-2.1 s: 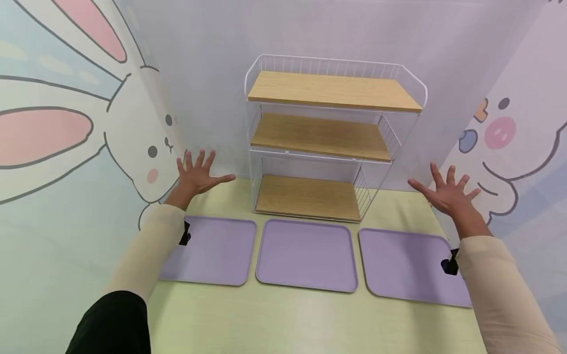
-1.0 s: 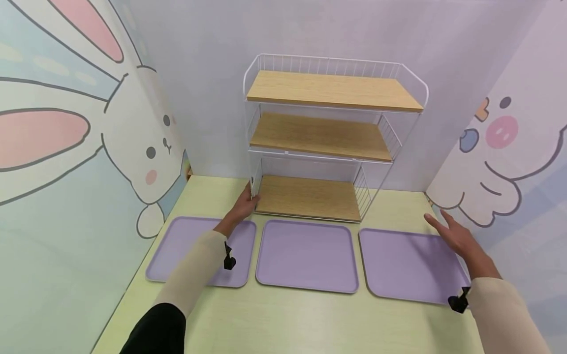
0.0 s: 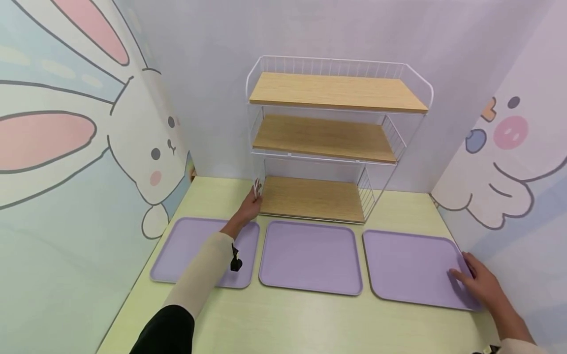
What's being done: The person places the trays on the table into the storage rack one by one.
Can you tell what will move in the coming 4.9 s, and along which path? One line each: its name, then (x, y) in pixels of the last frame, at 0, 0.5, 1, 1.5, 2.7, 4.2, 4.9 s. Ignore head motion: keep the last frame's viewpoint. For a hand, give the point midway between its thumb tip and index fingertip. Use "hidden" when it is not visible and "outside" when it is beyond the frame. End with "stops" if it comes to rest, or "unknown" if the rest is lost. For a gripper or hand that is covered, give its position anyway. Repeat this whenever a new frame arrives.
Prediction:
purple rectangular tray: (419, 268) (417, 269) (413, 261) (414, 264) (384, 255) (314, 213) (314, 198)
right hand: (468, 263) (476, 274) (478, 269) (465, 262) (431, 257) (355, 212) (351, 197)

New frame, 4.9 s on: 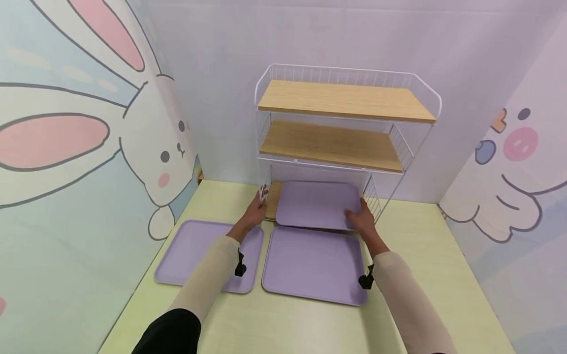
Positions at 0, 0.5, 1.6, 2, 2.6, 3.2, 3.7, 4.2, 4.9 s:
purple rectangular tray: (315, 265) (315, 265) (315, 265) (315, 265) (317, 266) (319, 265) (321, 265) (326, 251) (333, 220)
right hand: (357, 204) (355, 208) (364, 236) (368, 259) (371, 266) (364, 265) (365, 265) (373, 254) (386, 223)

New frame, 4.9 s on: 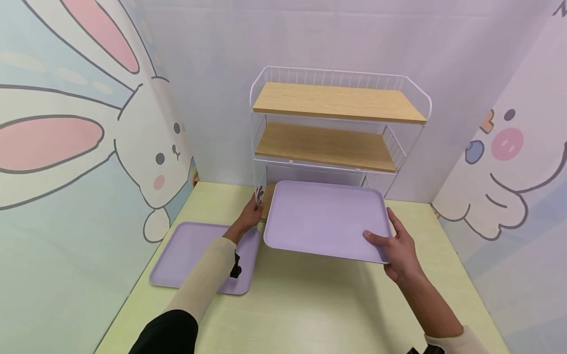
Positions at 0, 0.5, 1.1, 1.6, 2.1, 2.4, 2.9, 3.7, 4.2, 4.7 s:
purple rectangular tray: (328, 219) (326, 208) (330, 178) (328, 159) (326, 147) stops
left hand: (260, 196) (262, 193) (261, 197) (259, 198) (259, 197) (259, 197) (259, 196) (259, 196) (254, 202) (218, 215)
right hand: (380, 222) (381, 210) (384, 183) (381, 162) (376, 149) (376, 149) (383, 150) (391, 183) (392, 213) (384, 217)

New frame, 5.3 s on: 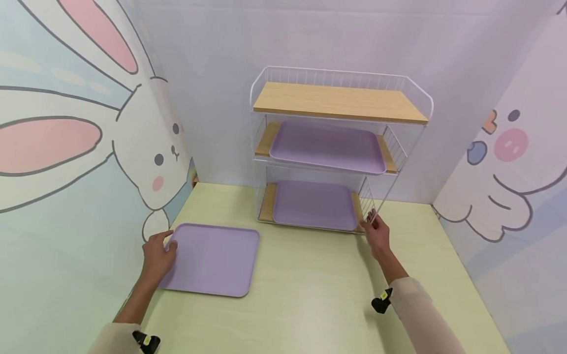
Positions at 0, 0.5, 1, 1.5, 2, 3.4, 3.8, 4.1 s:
left hand: (167, 239) (153, 260) (149, 266) (147, 268) (148, 268) (162, 249) (159, 252) (157, 252)

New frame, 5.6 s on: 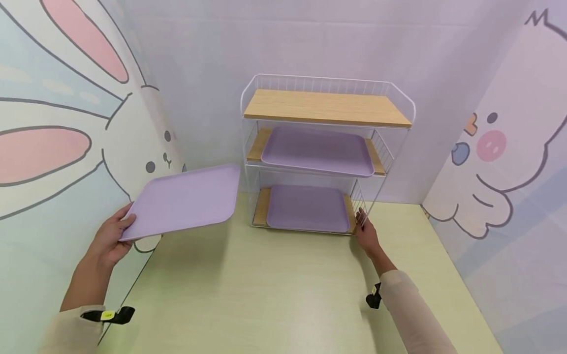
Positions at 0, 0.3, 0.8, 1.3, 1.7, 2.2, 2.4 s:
purple rectangular tray: hidden hidden hidden (168, 134) (170, 114) (180, 94) (191, 91)

